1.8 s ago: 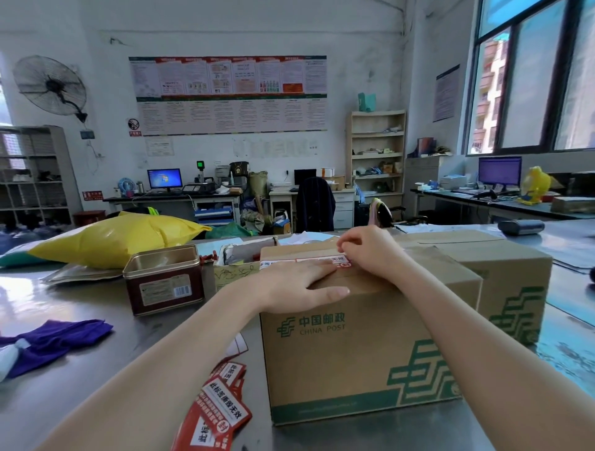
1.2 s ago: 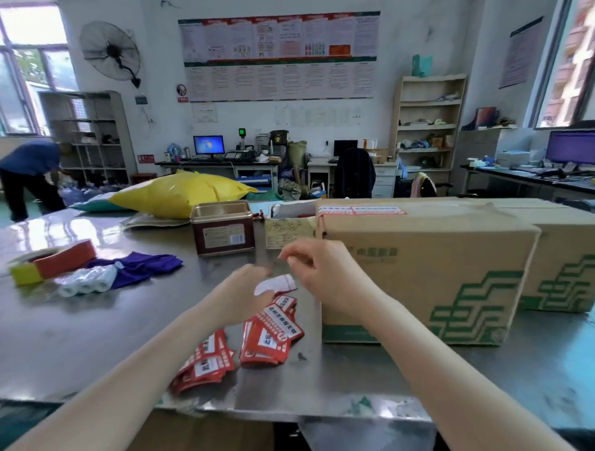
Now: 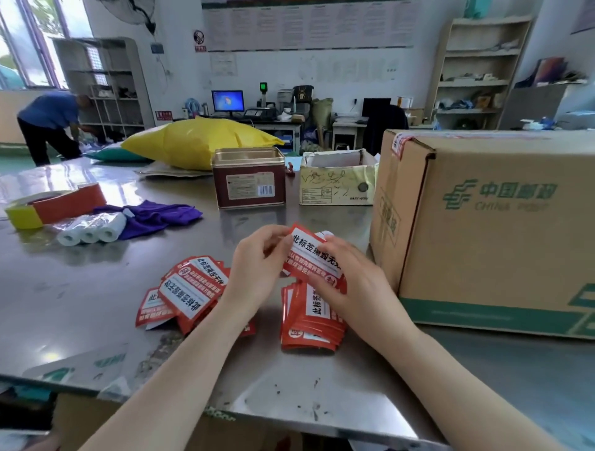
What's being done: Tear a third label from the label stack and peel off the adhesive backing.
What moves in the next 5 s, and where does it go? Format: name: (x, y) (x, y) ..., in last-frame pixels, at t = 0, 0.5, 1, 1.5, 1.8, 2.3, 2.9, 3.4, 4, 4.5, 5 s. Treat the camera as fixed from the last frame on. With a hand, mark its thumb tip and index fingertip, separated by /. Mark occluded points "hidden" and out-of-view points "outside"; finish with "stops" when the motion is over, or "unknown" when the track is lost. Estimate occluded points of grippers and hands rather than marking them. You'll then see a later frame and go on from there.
red and white seal label: (313, 258) (315, 260) (312, 261) (311, 261) (316, 262) (335, 264) (310, 245) (333, 273) stops
left hand: (290, 234)/(294, 227) (292, 238)/(292, 229) (290, 236)/(287, 231) (290, 233)/(279, 230) (295, 233)/(288, 224) (305, 242)/(307, 242) (282, 230)/(286, 232) (309, 252)/(316, 256) (313, 258)/(321, 264) (316, 259)/(323, 261) (324, 265)/(330, 265)
right hand: (303, 273)/(313, 237) (318, 266)/(333, 229) (319, 264)/(329, 232) (329, 262)/(336, 250) (339, 255)/(347, 256) (360, 249)/(352, 247) (336, 258)/(337, 241) (320, 271)/(323, 256) (331, 269)/(328, 263) (328, 266)/(322, 263) (328, 259)/(327, 262)

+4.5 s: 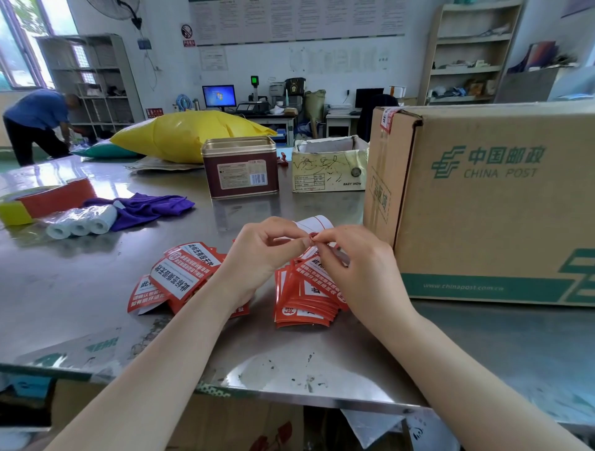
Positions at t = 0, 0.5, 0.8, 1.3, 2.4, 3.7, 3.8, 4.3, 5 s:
red and white seal label: (318, 246) (321, 248) (322, 234) (332, 219) (321, 225) (313, 219) (302, 206) (305, 216) (323, 117)
white label backing paper: hidden hidden (310, 221) (307, 227) (275, 209) (258, 235) (258, 235) hidden hidden
left hand: (308, 238)/(315, 238) (316, 243)/(322, 242) (296, 227)/(302, 230) (296, 221)/(306, 230) (252, 212)/(253, 196) (287, 203)/(294, 205) (264, 193)/(284, 198) (268, 198)/(283, 202) (299, 142)/(311, 133)
right hand: (319, 243)/(314, 240) (319, 235)/(318, 240) (336, 223)/(335, 231) (327, 229)/(327, 237) (332, 227)/(341, 206) (326, 227)/(339, 198) (329, 221)/(344, 197) (339, 225)/(340, 218) (346, 110)/(349, 91)

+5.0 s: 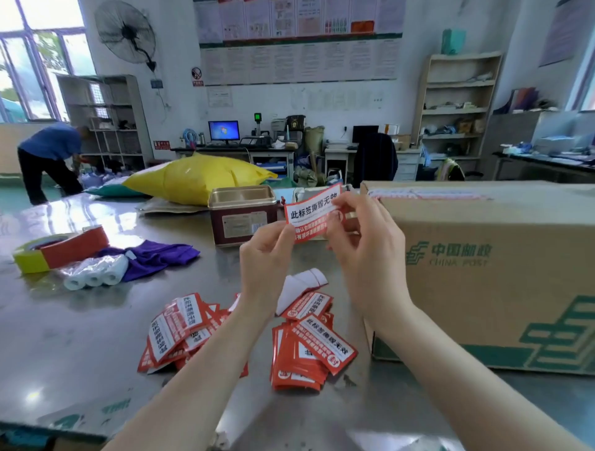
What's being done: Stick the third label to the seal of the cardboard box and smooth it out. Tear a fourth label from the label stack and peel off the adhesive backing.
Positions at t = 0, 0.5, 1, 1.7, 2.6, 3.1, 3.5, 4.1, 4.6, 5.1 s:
red and white seal label: (313, 213) (468, 129) (515, 177) (508, 190) (525, 198) (515, 195) stops
left hand: (294, 226)/(304, 220) (442, 145)/(458, 158) (473, 188)/(473, 181) (470, 190)/(481, 200) (521, 192)/(498, 214) (575, 210)/(502, 189) outside/(581, 203) (558, 225)/(507, 200) (449, 230)/(436, 201) (300, 321)/(311, 300)
right hand: (331, 213)/(333, 197) (512, 108)/(509, 104) (552, 172)/(553, 170) (546, 182)/(545, 180) (591, 165)/(573, 184) outside/(578, 184) outside/(593, 175) (543, 189)/(530, 209) (516, 230)/(495, 243) (325, 356)/(331, 338)

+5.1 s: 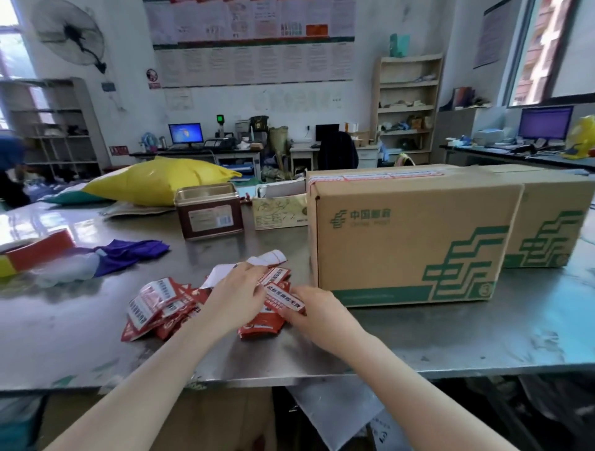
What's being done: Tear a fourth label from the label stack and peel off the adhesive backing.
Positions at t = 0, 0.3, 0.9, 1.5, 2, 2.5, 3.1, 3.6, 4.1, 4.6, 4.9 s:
red and white seal label: (283, 299) (274, 295) (277, 291) (276, 288) (290, 297) (291, 298) (291, 294) (261, 284) (278, 299) stops
left hand: (258, 284)/(267, 268) (254, 294)/(258, 276) (259, 295)/(259, 276) (249, 282)/(258, 281) (270, 306)/(275, 312) (261, 297)/(265, 321) (261, 296)/(268, 311) (234, 277)/(244, 282) (261, 297)/(269, 302) stops
right hand: (278, 306)/(283, 294) (268, 303)/(279, 283) (288, 299)/(282, 278) (286, 285)/(293, 265) (303, 273)/(304, 261) (303, 274)/(303, 265) (308, 274)/(307, 262) (285, 283)/(289, 268) (265, 304)/(266, 296) (270, 302)/(269, 299) (270, 301)/(268, 299)

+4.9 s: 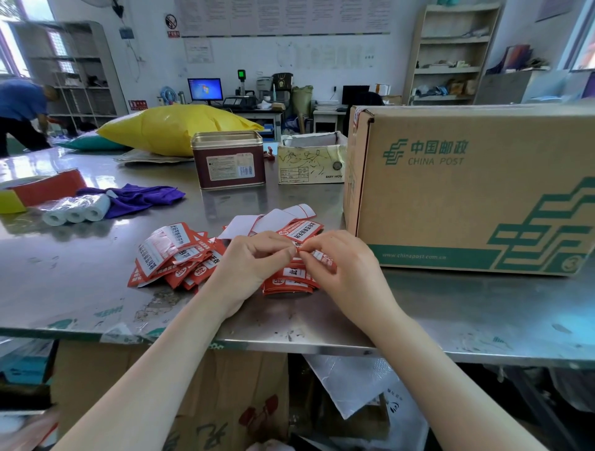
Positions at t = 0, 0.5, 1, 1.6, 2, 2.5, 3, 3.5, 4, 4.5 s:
red and white seal label: (312, 257) (308, 255) (308, 255) (314, 256) (313, 260) (311, 260) (304, 238) (305, 241) (305, 245) (307, 255)
white label backing paper: hidden hidden hidden hidden (303, 250) (303, 253) (292, 249) (287, 247) (278, 246) (278, 239)
left hand: (294, 251)/(304, 251) (293, 252)/(305, 253) (294, 252)/(306, 254) (298, 255)/(311, 256) (292, 247)/(307, 253) (300, 248)/(305, 255) (279, 253)/(287, 250) (270, 245)/(290, 241) (250, 237)/(265, 225) (244, 235)/(262, 223)
right hand: (304, 253)/(301, 251) (305, 252)/(301, 247) (305, 251)/(302, 250) (303, 251)/(305, 253) (316, 244)/(315, 254) (314, 244)/(314, 255) (314, 251)/(311, 259) (309, 251)/(304, 261) (311, 253)/(308, 261) (326, 222)/(325, 238)

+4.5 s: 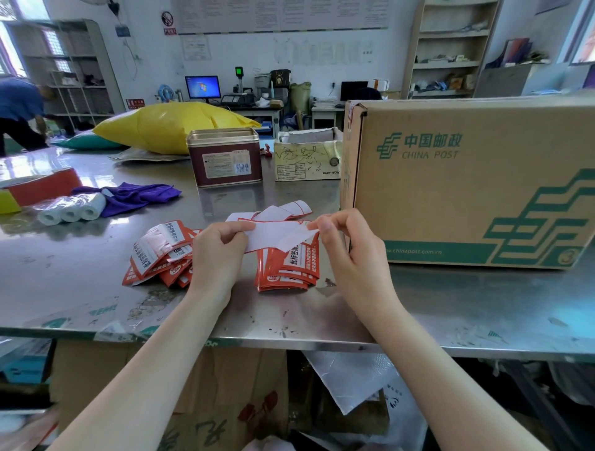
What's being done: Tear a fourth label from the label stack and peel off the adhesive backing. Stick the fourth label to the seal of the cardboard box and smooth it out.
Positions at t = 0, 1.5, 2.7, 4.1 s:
red and white seal label: (301, 251) (308, 219) (455, 5) (539, 96)
left hand: (238, 232)/(256, 220) (295, 190)/(297, 191) outside/(435, 10) (519, 91)/(507, 110)
right hand: (319, 218)/(319, 234) (329, 225)/(323, 208) outside/(472, 6) (574, 83)/(567, 98)

